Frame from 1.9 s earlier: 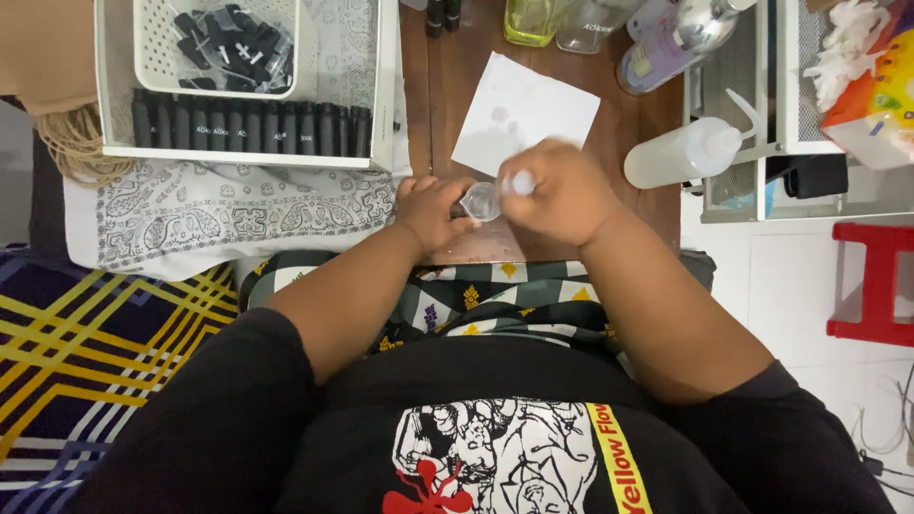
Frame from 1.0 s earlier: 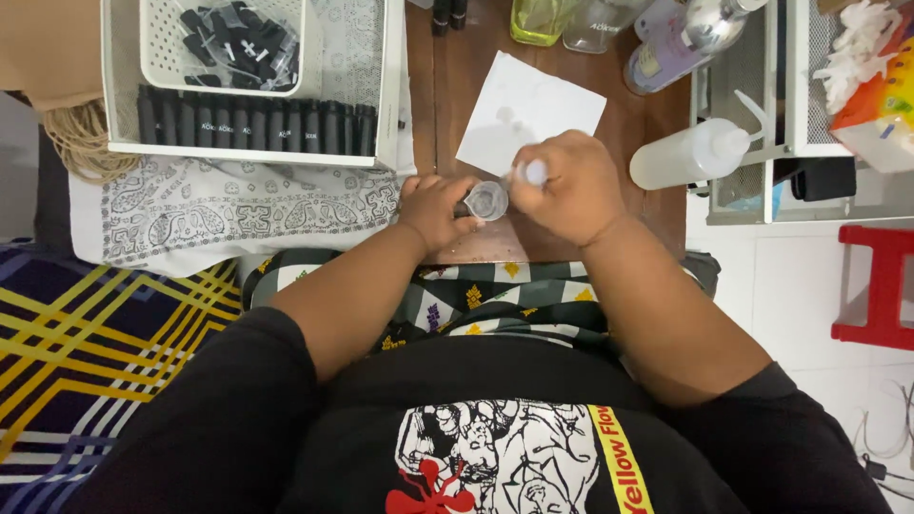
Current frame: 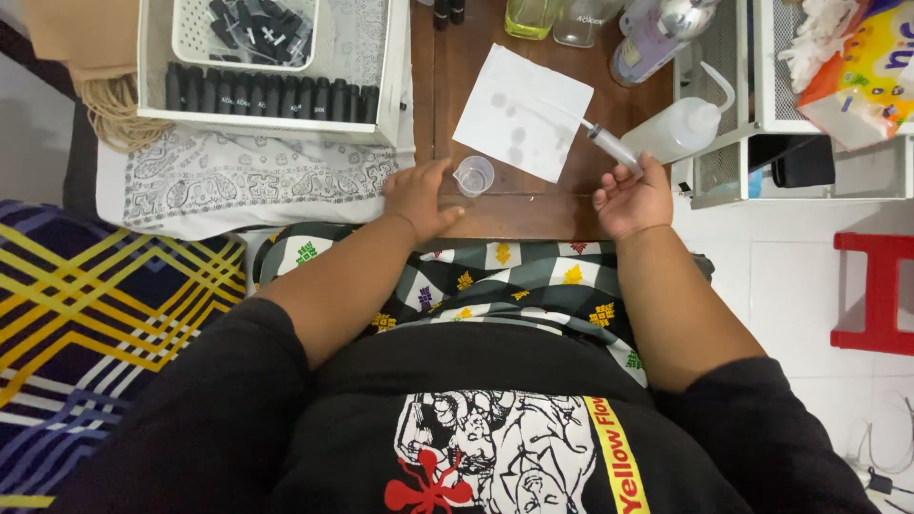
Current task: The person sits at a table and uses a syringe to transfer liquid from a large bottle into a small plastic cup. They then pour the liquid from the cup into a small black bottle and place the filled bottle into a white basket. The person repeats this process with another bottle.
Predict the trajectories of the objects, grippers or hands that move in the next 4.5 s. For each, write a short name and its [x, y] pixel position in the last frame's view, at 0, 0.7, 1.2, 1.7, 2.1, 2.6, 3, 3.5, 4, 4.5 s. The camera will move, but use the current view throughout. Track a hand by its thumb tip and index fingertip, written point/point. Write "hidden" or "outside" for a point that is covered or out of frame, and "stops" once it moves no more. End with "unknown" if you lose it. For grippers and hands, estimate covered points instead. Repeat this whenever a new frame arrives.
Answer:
clear plastic syringe with long needle: [614, 148] [594, 162] [597, 178] stops
left hand: [460, 214]/[450, 160] [406, 211]/[392, 167] [333, 167]/[311, 135] [271, 74]/[257, 61] [282, 50]/[283, 47] [305, 64]/[290, 48] [298, 44]/[268, 39] [298, 42]/[288, 23] [290, 43]/[279, 22] [312, 51]/[310, 53]
right hand: [645, 153]/[627, 168] [615, 161]/[647, 170] [506, 208]/[526, 163] [488, 220]/[510, 159] [496, 228]/[508, 155] [499, 220]/[506, 154] stops

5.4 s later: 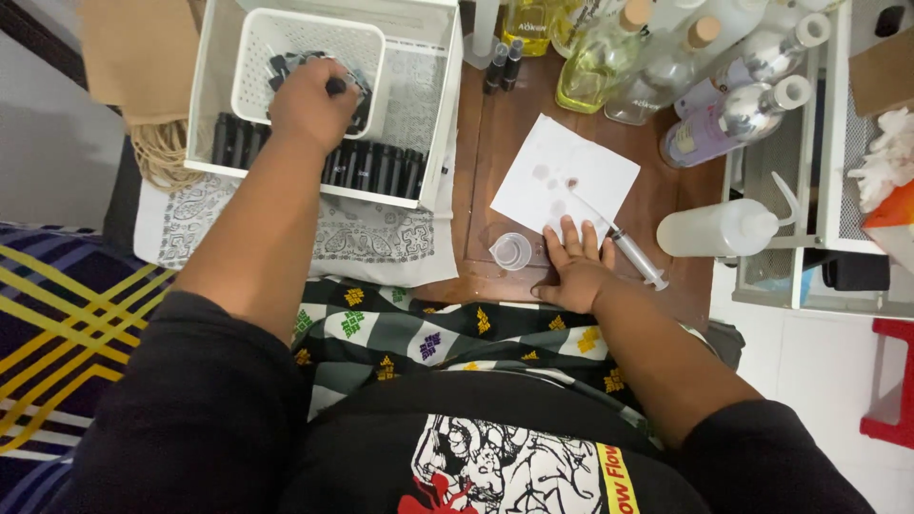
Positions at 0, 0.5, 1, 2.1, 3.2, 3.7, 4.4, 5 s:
black spray pump head with white dip tube: [336, 87] [314, 85] [281, 65] [293, 78] [545, 287] [582, 280] [596, 273] [570, 256]
small clear plastic cap: hidden hidden hidden hidden [530, 290] [566, 277] [472, 182] [486, 191]
left hand: [353, 86]/[344, 78] [332, 83]/[330, 75] [272, 79]/[282, 71] [302, 73]/[305, 77] [550, 310]/[544, 305] [586, 293]/[579, 276] [477, 191]/[472, 171] [483, 194]/[489, 191]
right hand: [536, 294]/[547, 227] [535, 295]/[546, 228] [535, 292]/[546, 228] [535, 296]/[546, 229] [559, 284]/[556, 260] [585, 271]/[582, 267] [593, 270]/[592, 268] [569, 260]/[566, 260]

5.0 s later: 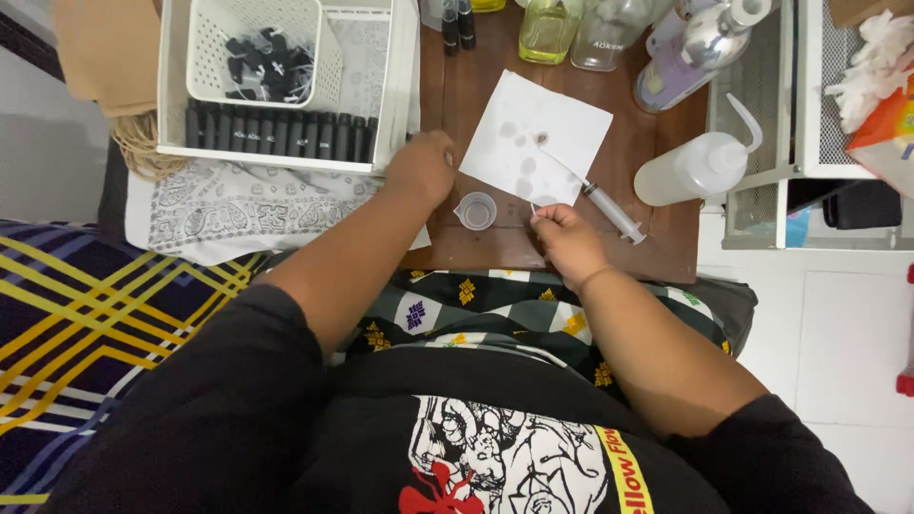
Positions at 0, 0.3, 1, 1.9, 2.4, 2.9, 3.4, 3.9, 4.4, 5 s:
black spray pump head with white dip tube: [537, 216] [536, 212] [545, 213] [541, 211] [541, 212] [546, 267] [545, 299] [559, 303] [552, 303] [555, 311]
black spray pump head with white dip tube: hidden hidden hidden [261, 27] [331, 148] [456, 246] [466, 272] [473, 273] [470, 279] [478, 286]
left hand: [445, 160]/[452, 157] [445, 159]/[448, 152] [263, 71]/[270, 67] [241, 44]/[256, 21] [314, 146]/[334, 136] [445, 239]/[459, 230] [461, 267]/[474, 254] [493, 292]/[494, 261] [495, 298]/[495, 268] [501, 311]/[501, 276]
right hand: [536, 220]/[533, 221] [532, 218]/[533, 220] [544, 201]/[543, 217] [539, 201]/[541, 217] [541, 208]/[539, 214] [530, 258]/[525, 253] [513, 296]/[513, 284] [524, 293]/[522, 291] [520, 292]/[516, 288] [523, 299]/[520, 298]

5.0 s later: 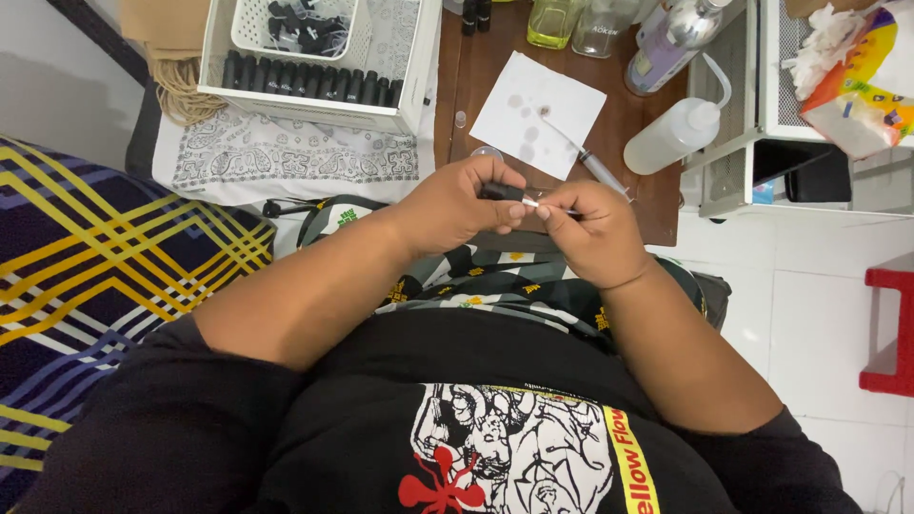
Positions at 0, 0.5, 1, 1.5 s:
black spray pump head with white dip tube: [567, 214] [557, 216] [547, 216] [535, 215]
right hand: [540, 204]/[537, 204] [542, 212]/[539, 210] [534, 213]/[533, 217] [521, 212]/[526, 219]

